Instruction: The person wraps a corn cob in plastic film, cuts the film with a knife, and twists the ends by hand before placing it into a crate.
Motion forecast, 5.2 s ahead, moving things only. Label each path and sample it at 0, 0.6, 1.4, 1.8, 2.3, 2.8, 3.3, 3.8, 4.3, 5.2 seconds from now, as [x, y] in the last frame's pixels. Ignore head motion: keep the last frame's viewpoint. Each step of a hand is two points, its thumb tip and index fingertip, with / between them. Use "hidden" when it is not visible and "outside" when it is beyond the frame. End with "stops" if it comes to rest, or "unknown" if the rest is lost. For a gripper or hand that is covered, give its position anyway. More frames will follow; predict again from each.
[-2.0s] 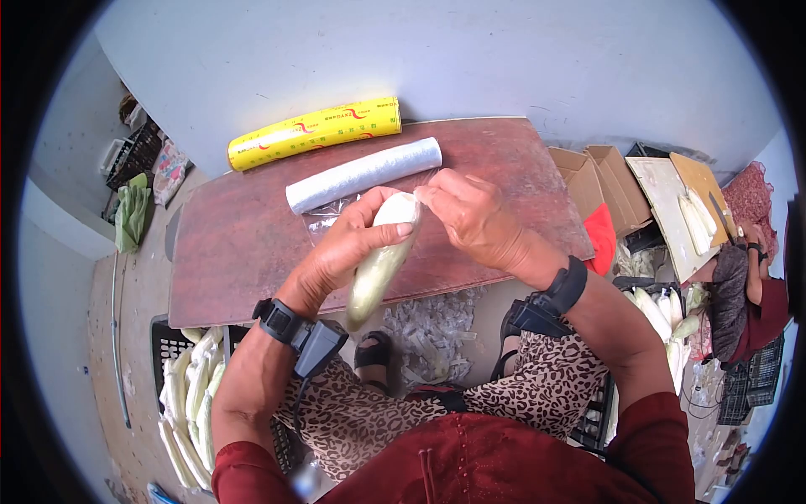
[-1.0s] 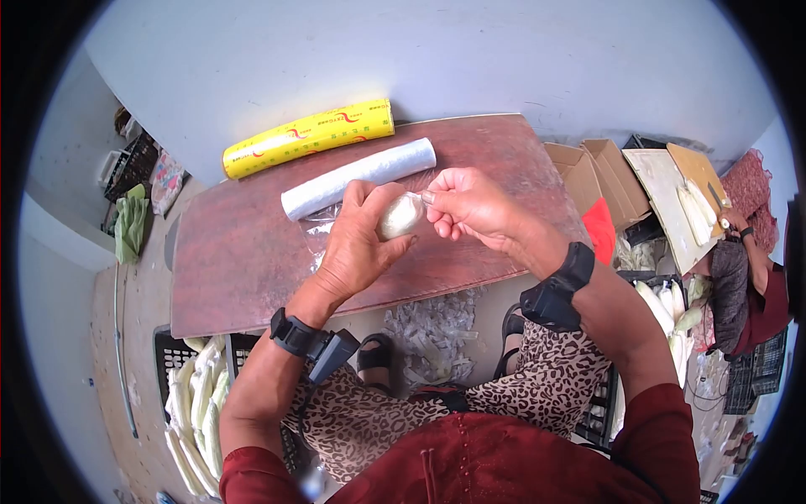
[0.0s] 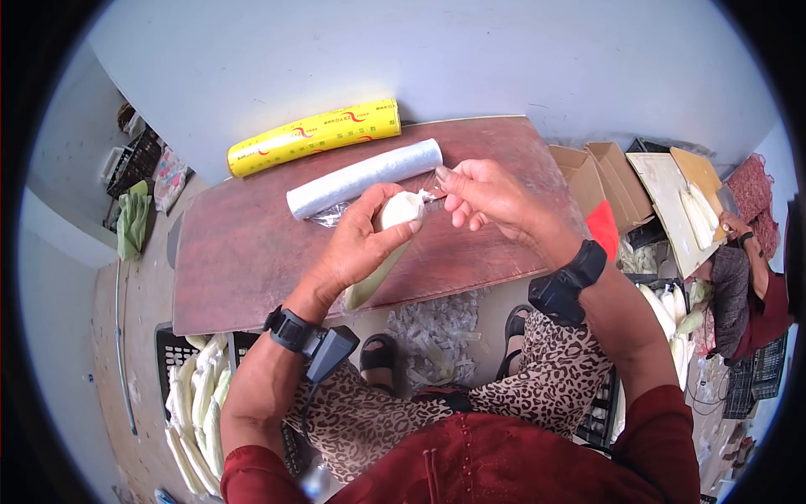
pale green corn cob wrapped in film: [387, 246] [407, 221] [392, 264] [386, 262] [371, 237] [395, 261] [416, 283] [406, 255] [401, 239] [403, 227]
left hand: [418, 224]/[411, 201] [423, 240]/[415, 199] [393, 195]/[416, 193] [371, 181]/[393, 190] [326, 177]/[344, 171] [382, 259]/[358, 214] [409, 307]/[409, 257] [387, 284]/[381, 243] [391, 278]/[374, 236] [402, 263]/[384, 226]
right hand: [437, 172]/[443, 193] [432, 199]/[437, 210] [437, 197]/[425, 195] [412, 212]/[399, 182] [383, 290]/[399, 263] [414, 298]/[411, 278] [423, 303]/[419, 295] [443, 245]/[444, 241] [472, 187]/[475, 184] [438, 187]/[442, 193]

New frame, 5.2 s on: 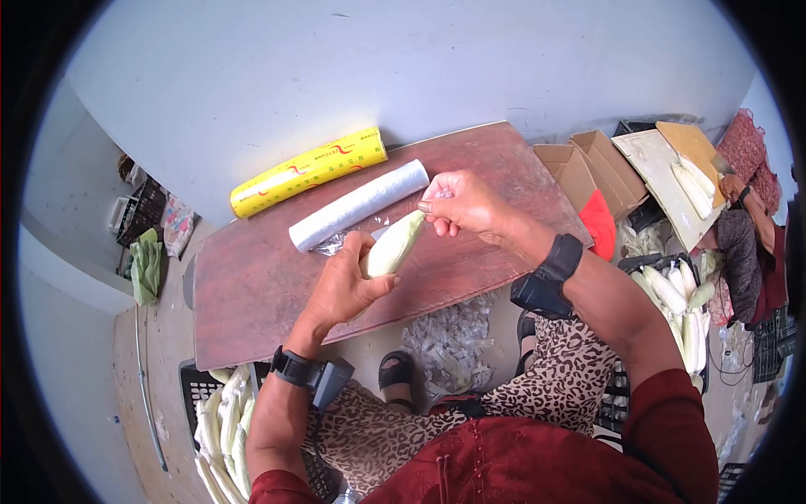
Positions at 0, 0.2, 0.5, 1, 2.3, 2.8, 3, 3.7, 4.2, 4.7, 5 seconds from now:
pale green corn cob wrapped in film: [393, 247] [384, 267] [387, 276] [394, 274] [403, 322] [426, 366] [427, 373] [440, 369] [428, 362] stops
knife with orange handle: [380, 233] [380, 233] [380, 233] [380, 233] [380, 233] [380, 233] [380, 233] [380, 233] [380, 233] [398, 228] [400, 231]
left hand: [396, 280]/[377, 249] [393, 282]/[387, 258] [385, 269]/[395, 255] [412, 285]/[405, 256] [404, 292]/[418, 284] [405, 325]/[430, 316] [418, 326]/[433, 323] [432, 320]/[445, 330] [420, 310]/[433, 323] stops
right hand: [419, 206]/[424, 211] [422, 212]/[425, 216] [423, 213]/[425, 215] [424, 207]/[425, 210] [413, 233]/[409, 234] [417, 276]/[413, 275] [416, 290]/[413, 289] [431, 300]/[428, 298] [424, 294]/[423, 289] [426, 218]/[419, 209] [421, 226]/[418, 218]

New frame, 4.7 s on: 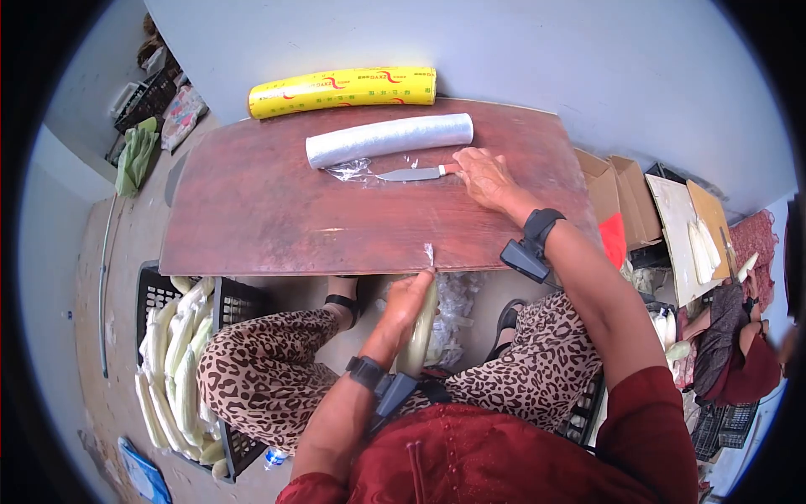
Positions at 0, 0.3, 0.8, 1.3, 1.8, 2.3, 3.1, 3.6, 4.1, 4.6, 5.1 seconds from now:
pale green corn cob wrapped in film: [422, 325] [420, 324] [419, 324] [415, 324] [409, 325] [409, 340] [442, 345] [446, 347] [446, 351] [412, 266] [577, 244]
knife with orange handle: [438, 171] [440, 175] [448, 255] [449, 262] [451, 267] [480, 267] [490, 223] stops
left hand: [429, 268]/[433, 290] [428, 269]/[432, 289] [427, 268]/[433, 286] [426, 266]/[433, 286] [424, 269]/[426, 289] [429, 289]/[430, 310] [441, 289]/[451, 292] [462, 312]/[460, 298] [437, 270]/[455, 289] [390, 147]/[418, 184] [582, 183]/[576, 180]
right hand: [462, 174]/[457, 163] [453, 181]/[453, 171] [462, 270]/[462, 253] [463, 278]/[462, 264] [476, 292]/[469, 278] [498, 282]/[490, 269] [439, 290]/[453, 305] [446, 297]/[457, 293] [445, 282]/[442, 271] [392, 310]/[420, 230] [574, 289]/[598, 242]

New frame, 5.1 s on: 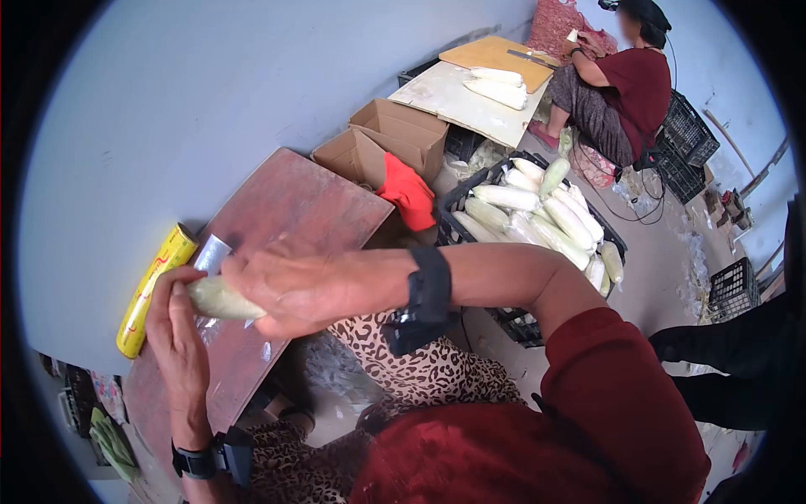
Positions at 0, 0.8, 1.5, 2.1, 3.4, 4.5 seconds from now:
pale green corn cob wrapped in film: [229, 300] [552, 249] hidden hidden hidden hidden
creamy white corn cob: [494, 93] [494, 93] [494, 93] [494, 93] [489, 92] [290, 175]
left hand: [178, 284]/[193, 270] [291, 336]/[281, 307] [291, 429]/[319, 421] [226, 419]/[215, 456] [341, 246]/[353, 238] [256, 326]/[258, 317]
right hand: [270, 317]/[249, 274] [552, 275]/[563, 250] [487, 235]/[493, 220] [442, 189]/[445, 182] [498, 104]/[512, 85] [306, 190]/[302, 176]

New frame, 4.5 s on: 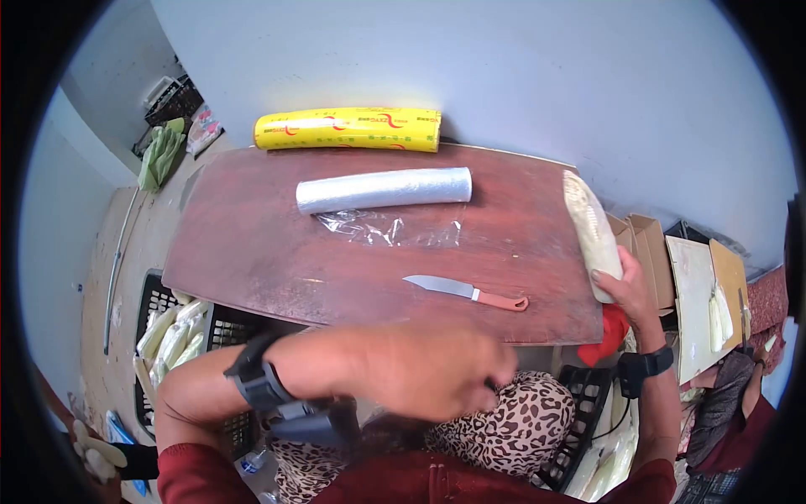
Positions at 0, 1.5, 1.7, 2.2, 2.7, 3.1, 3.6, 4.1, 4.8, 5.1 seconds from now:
creamy white corn cob: [592, 234] [405, 240] [391, 196] [381, 202] stops
left hand: [482, 398]/[486, 380] [309, 237]/[305, 238] [318, 224]/[314, 227] [328, 224]/[325, 226] [331, 234]/[326, 234] [335, 239]/[332, 240] [335, 229]/[328, 229] [339, 229]/[336, 228] [308, 259]/[307, 258] [303, 267]/[303, 267]
right hand: [596, 275]/[598, 250] [458, 278]/[453, 242] [431, 238]/[430, 212] [419, 236]/[421, 213] stops

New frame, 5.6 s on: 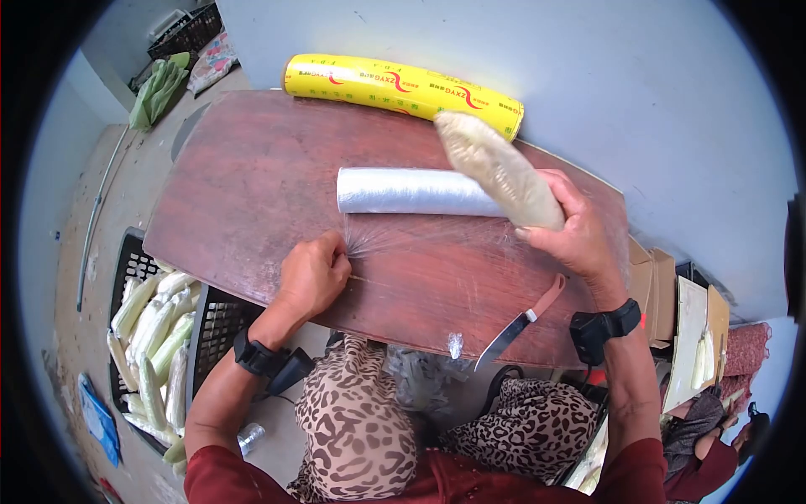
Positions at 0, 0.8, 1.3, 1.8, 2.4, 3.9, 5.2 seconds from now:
creamy white corn cob: [501, 173] [425, 217] [439, 216] [450, 208] [477, 209] [472, 218] [471, 229]
roll of clear plastic film: [441, 193] [449, 177] stops
left hand: [338, 258]/[337, 255] [338, 256]/[337, 256] [340, 258]/[338, 258] [344, 250]/[342, 242] [418, 224]/[442, 206] [416, 237]/[444, 207] [422, 243]/[446, 208]
right hand: [517, 239]/[520, 185] [468, 241]/[456, 199] [479, 238]/[470, 196] [489, 231]/[480, 193] [531, 233]/[540, 225] [536, 265]/[535, 269] [548, 280]/[543, 282]

